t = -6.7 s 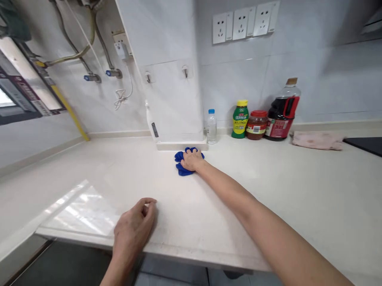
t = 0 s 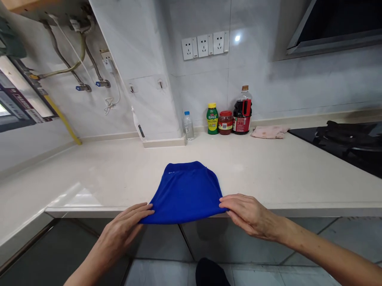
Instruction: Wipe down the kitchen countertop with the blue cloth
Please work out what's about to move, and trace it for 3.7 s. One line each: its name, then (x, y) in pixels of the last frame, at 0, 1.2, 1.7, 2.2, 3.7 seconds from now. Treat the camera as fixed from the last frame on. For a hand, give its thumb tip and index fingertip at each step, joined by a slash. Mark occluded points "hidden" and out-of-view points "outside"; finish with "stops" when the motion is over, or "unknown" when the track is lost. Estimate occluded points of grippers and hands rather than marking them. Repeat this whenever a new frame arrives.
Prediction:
blue cloth: (186, 195) (262, 177) (283, 161) (218, 149) (227, 204)
right hand: (230, 214)/(217, 211) (251, 179)/(242, 168) (266, 150)/(272, 147) (207, 145)/(211, 140) (225, 218)/(206, 203)

